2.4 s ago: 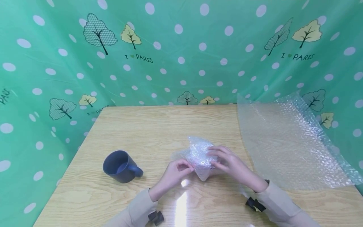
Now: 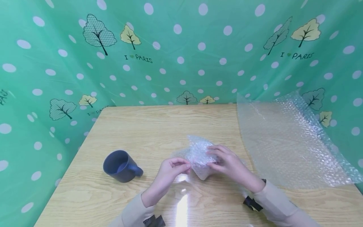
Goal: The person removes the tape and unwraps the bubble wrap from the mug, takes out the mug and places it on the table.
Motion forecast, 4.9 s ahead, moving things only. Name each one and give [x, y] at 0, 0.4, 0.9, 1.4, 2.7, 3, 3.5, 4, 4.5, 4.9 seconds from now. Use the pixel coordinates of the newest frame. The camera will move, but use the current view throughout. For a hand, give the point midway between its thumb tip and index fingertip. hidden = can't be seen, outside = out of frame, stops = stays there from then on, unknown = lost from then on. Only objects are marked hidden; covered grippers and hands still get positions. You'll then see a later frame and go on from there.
small clear bubble wrap sheet: [203, 158] [203, 158] [203, 158] [203, 158] [204, 158] [204, 158] [205, 158] [207, 157] [208, 156] [210, 155]
left hand: [188, 166] [187, 165] [183, 161] [182, 156] [194, 162] [197, 164] stops
right hand: [205, 161] [205, 158] [207, 154] [207, 153] [210, 149] [210, 150] [210, 148] [213, 143] [217, 140] [221, 136]

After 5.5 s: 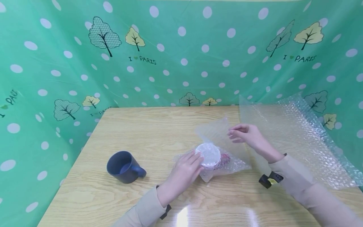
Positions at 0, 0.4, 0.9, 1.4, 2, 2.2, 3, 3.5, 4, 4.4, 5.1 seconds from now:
right hand: [230, 131] [234, 129] [238, 127] [240, 128] [241, 128] [242, 129] [244, 128] [242, 132] [235, 139] [226, 149] [216, 159]

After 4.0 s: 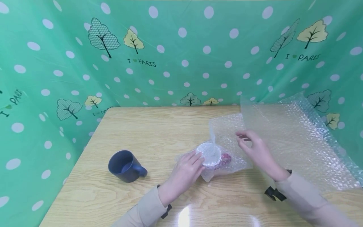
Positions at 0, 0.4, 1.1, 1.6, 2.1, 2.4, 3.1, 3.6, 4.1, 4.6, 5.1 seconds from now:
right hand: [237, 138] [228, 147] [218, 158] [214, 162] [212, 164] [213, 165] stops

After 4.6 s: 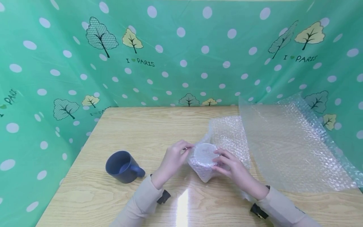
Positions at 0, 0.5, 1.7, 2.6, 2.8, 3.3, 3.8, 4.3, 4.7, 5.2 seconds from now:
left hand: [190, 149] [188, 145] [179, 136] [175, 133] [174, 133] [173, 132] [173, 131] [173, 130] [179, 135] [186, 143]

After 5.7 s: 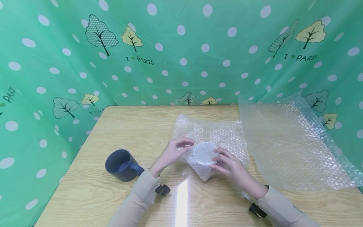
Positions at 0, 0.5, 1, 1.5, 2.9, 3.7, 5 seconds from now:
right hand: [211, 167] [211, 167] [211, 167] [212, 167] [209, 163] [218, 149] [228, 158]

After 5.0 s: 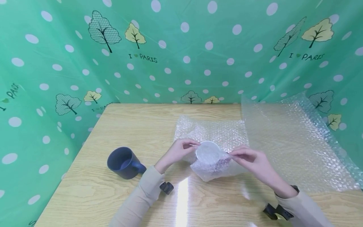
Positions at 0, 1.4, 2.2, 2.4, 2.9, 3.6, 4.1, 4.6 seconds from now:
right hand: [231, 158] [241, 176] [243, 178] [244, 180] [249, 188] [257, 189] [246, 165] [234, 155]

